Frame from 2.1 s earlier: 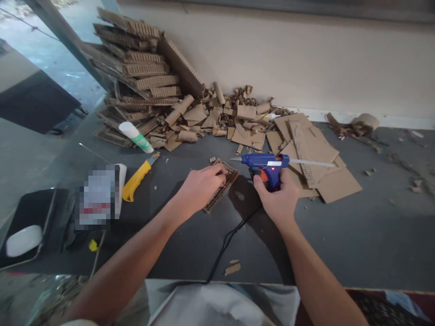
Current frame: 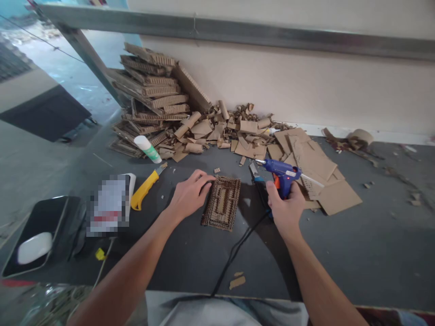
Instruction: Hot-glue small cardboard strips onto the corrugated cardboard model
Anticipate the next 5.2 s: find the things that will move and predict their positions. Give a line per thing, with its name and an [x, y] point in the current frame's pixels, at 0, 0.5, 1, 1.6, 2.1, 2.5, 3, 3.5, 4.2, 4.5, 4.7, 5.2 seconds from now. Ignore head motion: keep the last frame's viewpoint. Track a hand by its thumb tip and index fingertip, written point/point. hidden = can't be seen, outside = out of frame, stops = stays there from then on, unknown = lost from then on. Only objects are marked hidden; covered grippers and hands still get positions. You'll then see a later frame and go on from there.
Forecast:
left hand: [211, 184]/[214, 181] [211, 188]/[218, 185] [215, 197]/[215, 197] [215, 196]/[214, 200] [210, 183]/[211, 183] [202, 178]/[208, 176] [244, 269]/[247, 271] [247, 287]/[245, 291] [191, 172]/[194, 178] unknown

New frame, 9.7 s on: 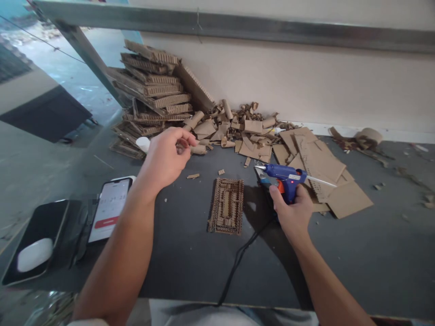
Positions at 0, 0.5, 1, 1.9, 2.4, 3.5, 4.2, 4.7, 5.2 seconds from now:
small square cardboard piece: [222, 172] [222, 172] [222, 172] [223, 174] [223, 172] [225, 188] [226, 183] [231, 185] [239, 194]
left hand: [189, 150]/[194, 147] [197, 171]/[201, 172] [202, 178]/[208, 177] [218, 173]/[220, 174] [221, 172]/[223, 169] [221, 185]/[223, 188] [222, 179]/[224, 180] [230, 183]/[230, 184] [244, 193]/[237, 186]

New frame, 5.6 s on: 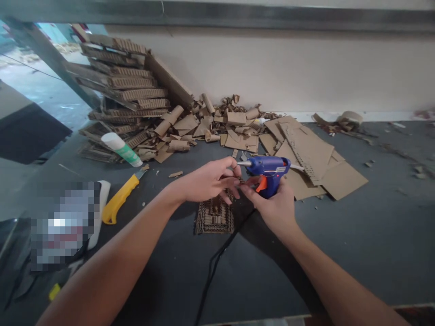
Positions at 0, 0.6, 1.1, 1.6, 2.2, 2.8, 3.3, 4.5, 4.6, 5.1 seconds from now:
blue hot glue gun: [268, 168] [253, 174] [260, 172] [259, 175] [262, 183] [258, 184] [257, 183] [254, 181] [253, 181] [249, 179]
small square cardboard piece: [240, 182] [237, 197] [226, 189] [233, 193] [234, 194] [232, 193] [233, 195] [240, 199] [240, 200] [234, 200]
left hand: [248, 184]/[239, 181] [234, 199]/[231, 200] [224, 195]/[225, 191] [228, 194]/[230, 192] [231, 195]/[232, 193] [230, 195]/[227, 195] [230, 198]/[230, 196] [229, 204]/[242, 198] [229, 204]/[242, 200] [235, 207]/[233, 200]
right hand: [243, 186]/[254, 181] [240, 195]/[248, 185] [240, 188]/[249, 185] [238, 193]/[248, 189] [234, 201]/[247, 193] [235, 203]/[243, 190] [236, 205]/[243, 189] [236, 210]/[242, 192] [235, 210]/[240, 193] [235, 200]/[238, 191]

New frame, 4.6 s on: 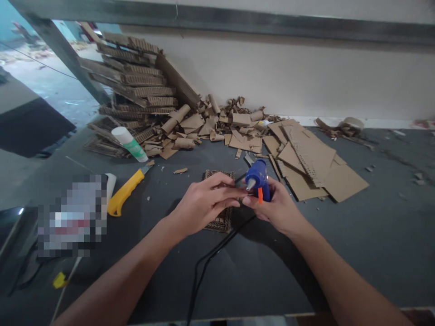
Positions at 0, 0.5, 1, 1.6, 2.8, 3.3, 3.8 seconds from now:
blue hot glue gun: [258, 178] [254, 176] [258, 175] [263, 175] [248, 177] [250, 175] [272, 166]
small square cardboard piece: [245, 196] [239, 196] [219, 188] [213, 184] [239, 195] [239, 196] [229, 182]
left hand: [234, 199]/[247, 195] [240, 203]/[238, 195] [223, 192]/[216, 189] [217, 190]/[210, 185] [242, 205]/[238, 198] [237, 203]/[244, 196] [230, 185]/[229, 181]
right hand: [240, 205]/[245, 190] [241, 194]/[242, 187] unknown

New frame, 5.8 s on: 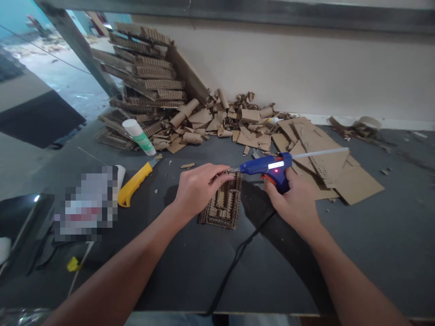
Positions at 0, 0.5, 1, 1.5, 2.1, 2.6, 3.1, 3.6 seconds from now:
left hand: [232, 177]/[230, 171] [231, 177]/[230, 170] [231, 177]/[229, 169] [229, 176]/[228, 168] [228, 172]/[229, 168] [227, 169]/[229, 165] stops

